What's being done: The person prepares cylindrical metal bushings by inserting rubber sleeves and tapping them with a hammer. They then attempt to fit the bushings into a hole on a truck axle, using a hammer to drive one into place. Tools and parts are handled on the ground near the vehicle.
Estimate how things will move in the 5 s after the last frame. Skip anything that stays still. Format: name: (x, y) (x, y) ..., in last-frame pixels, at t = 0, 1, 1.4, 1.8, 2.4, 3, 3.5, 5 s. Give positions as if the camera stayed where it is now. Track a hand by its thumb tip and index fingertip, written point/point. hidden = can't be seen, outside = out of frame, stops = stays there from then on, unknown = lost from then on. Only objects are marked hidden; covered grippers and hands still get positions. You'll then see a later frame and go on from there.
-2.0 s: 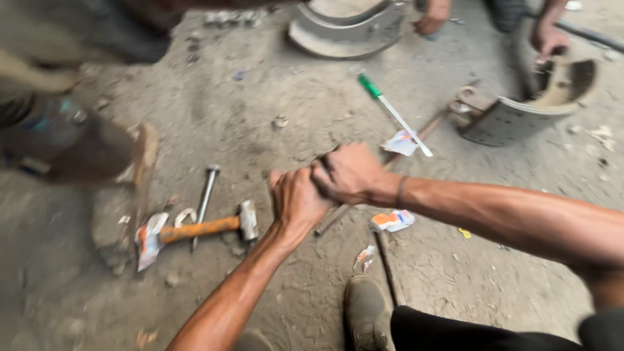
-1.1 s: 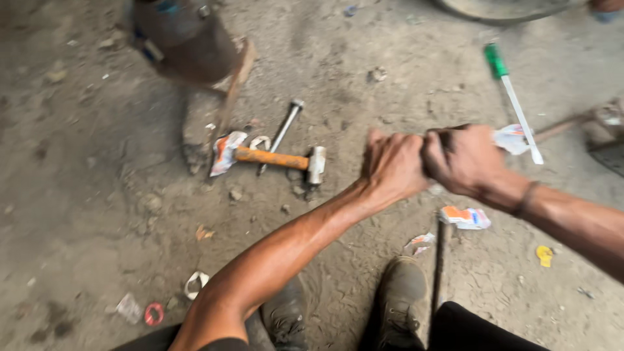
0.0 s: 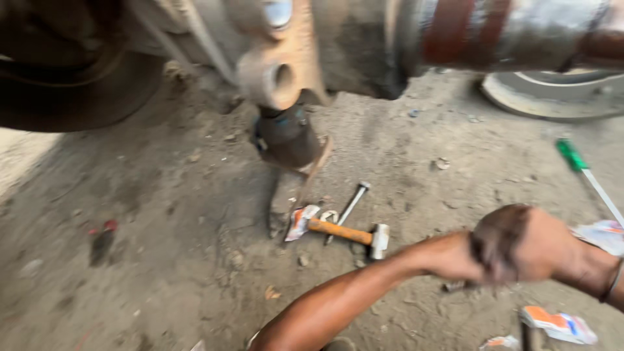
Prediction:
left hand: (496, 280)/(473, 271) (492, 244)/(477, 241) (490, 259)/(472, 255) (470, 287)/(469, 284) (479, 273)/(473, 272) (448, 249)/(435, 242) (462, 239)/(442, 243) (455, 274)/(451, 261)
right hand: (478, 261)/(472, 242) (475, 214)/(497, 219) (481, 232)/(493, 236) (476, 248)/(490, 245) (457, 237)/(472, 239) (446, 220)/(461, 221) (457, 220)/(474, 239) (451, 240)/(463, 241)

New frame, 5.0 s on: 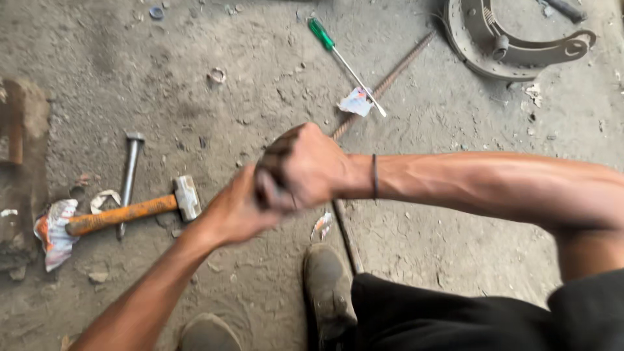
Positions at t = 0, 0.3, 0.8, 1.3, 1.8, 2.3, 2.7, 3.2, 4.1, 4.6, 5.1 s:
shiny steel cylindrical pin: hidden hidden hidden hidden hidden hidden hidden hidden (307, 152) (296, 140) (242, 261)
dark grey rolled sleeve: hidden hidden hidden hidden (305, 183) (302, 175) (299, 169) (272, 167) (232, 164) (227, 182) (218, 212)
left hand: (287, 214)/(279, 201) (305, 232)/(303, 228) (298, 238)/(294, 237) (301, 167)/(294, 172) (303, 188)/(293, 187) (319, 237)/(319, 231) (292, 174)/(287, 173) (303, 182)/(293, 187) (242, 171)/(224, 159) (267, 185)/(248, 136) outside/(175, 265)
right hand: (268, 185)/(280, 179) (298, 267)/(291, 262) (321, 255)/(327, 253) (299, 151)/(316, 159) (292, 163)/(308, 172) (307, 223)/(319, 202) (296, 157)/(308, 168) (299, 154)/(309, 163) (320, 120)/(316, 155) (322, 94)/(322, 130) (297, 177)/(277, 204)

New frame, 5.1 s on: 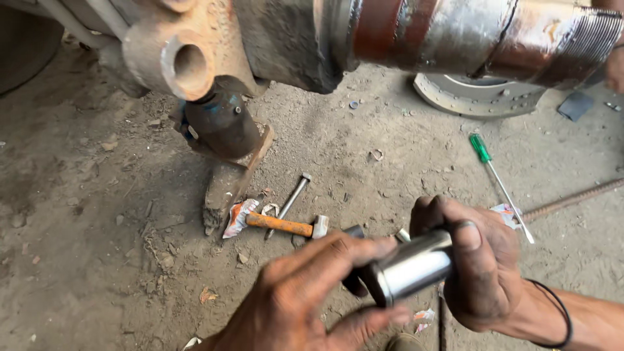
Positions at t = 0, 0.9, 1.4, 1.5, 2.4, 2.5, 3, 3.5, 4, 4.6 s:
shiny steel cylindrical pin: (413, 266) (358, 210) (300, 49) (297, 69) (278, 14) (278, 14) (269, 26) (278, 15) (280, 17) (263, 9)
left hand: (400, 318)/(388, 247) (348, 237)/(341, 199) (278, 95)/(291, 71) (276, 100)/(292, 81) (329, 140)/(341, 131) (332, 141)/(342, 133) (338, 151)/(343, 147) (341, 158)/(348, 151) (338, 158)/(346, 151) outside
right hand: (469, 231)/(432, 248) (386, 239)/(387, 194) (323, 81)/(339, 20) (313, 88)/(330, 24) (298, 49)/outside (298, 49)/outside (270, 56)/outside (268, 33)/outside (263, 41)/(286, 1) outside/(286, 6)

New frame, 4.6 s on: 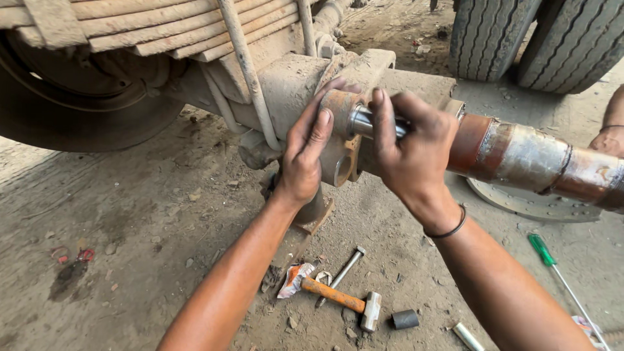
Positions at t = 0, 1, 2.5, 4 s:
shiny steel cylindrical pin: (369, 123) (380, 129) (365, 124) (372, 127)
left hand: (323, 116)/(340, 83) (326, 121)/(343, 91) (329, 116)/(344, 86) (337, 116)/(347, 87)
right hand: (375, 95)/(382, 122) (364, 110)/(375, 115) (384, 80)/(396, 121) (393, 88)/(401, 122)

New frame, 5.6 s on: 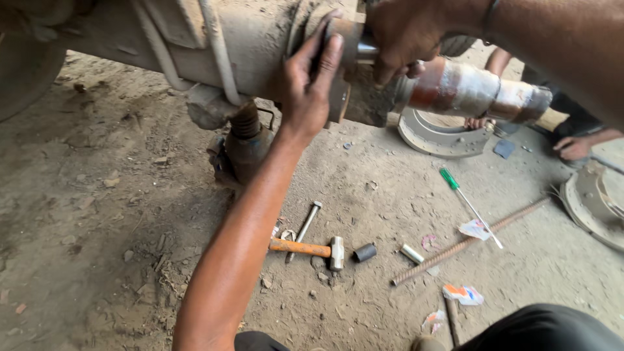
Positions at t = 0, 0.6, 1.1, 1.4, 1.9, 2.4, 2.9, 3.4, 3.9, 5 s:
shiny steel cylindrical pin: (367, 50) (438, 9) (433, 261) (407, 259) (373, 267) (341, 270) (433, 228) (443, 237) (435, 241) (440, 255)
dark grey rolled sleeve: (365, 253) (365, 253) (365, 253) (365, 253) (365, 253) (363, 245) (433, 248) (456, 250) (442, 251) (435, 277)
left hand: (334, 43)/(339, 12) (329, 40)/(333, 13) (269, 94)/(254, 87) (363, 252)/(350, 245) (374, 267)/(375, 265) (330, 259)/(339, 271) (435, 215)/(428, 222) (443, 225)/(435, 228) (428, 223)/(424, 223) (435, 239)/(427, 225)
right hand: (370, 91)/(384, 82) (419, 83)/(425, 54) (434, 272)/(434, 265) (404, 267)/(399, 258) (403, 268)/(394, 261) (379, 246)/(379, 242) (448, 249)/(451, 220) (457, 252)/(462, 212) (449, 254)/(445, 226) (435, 265)/(435, 254)

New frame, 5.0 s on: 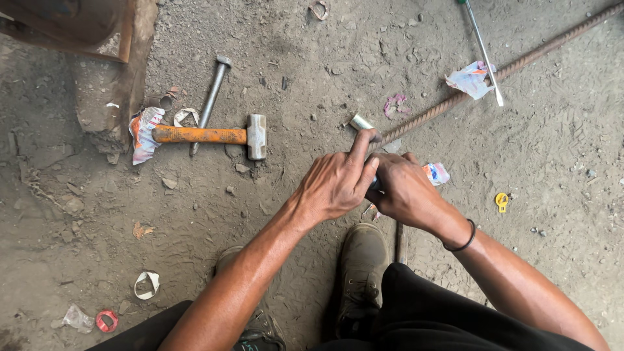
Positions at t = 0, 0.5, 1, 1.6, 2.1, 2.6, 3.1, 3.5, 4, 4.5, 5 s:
shiny steel cylindrical pin: (374, 183) hidden hidden (360, 164) hidden hidden hidden hidden hidden hidden hidden
dark grey rolled sleeve: (374, 194) hidden hidden hidden (341, 152) hidden hidden hidden hidden (375, 217) hidden
left hand: (373, 160)/(370, 132) (370, 158)/(365, 142) (372, 170)/(363, 152) (374, 163)/(377, 147) (345, 124)/(352, 129) (317, 105)/(320, 113) (341, 141)/(332, 136) (323, 118)/(333, 144) (348, 149)/(344, 161) (360, 177)/(351, 181) (336, 119)/(341, 138)
right hand: (369, 191)/(374, 175) (371, 188)/(375, 169) (374, 199)/(366, 181) (362, 187)/(362, 101) (355, 156)/(349, 115) (335, 131)/(335, 108) (336, 171)/(347, 170) (341, 129)/(339, 114) (365, 178)/(371, 176) (351, 214)/(350, 207) (349, 137)/(354, 128)

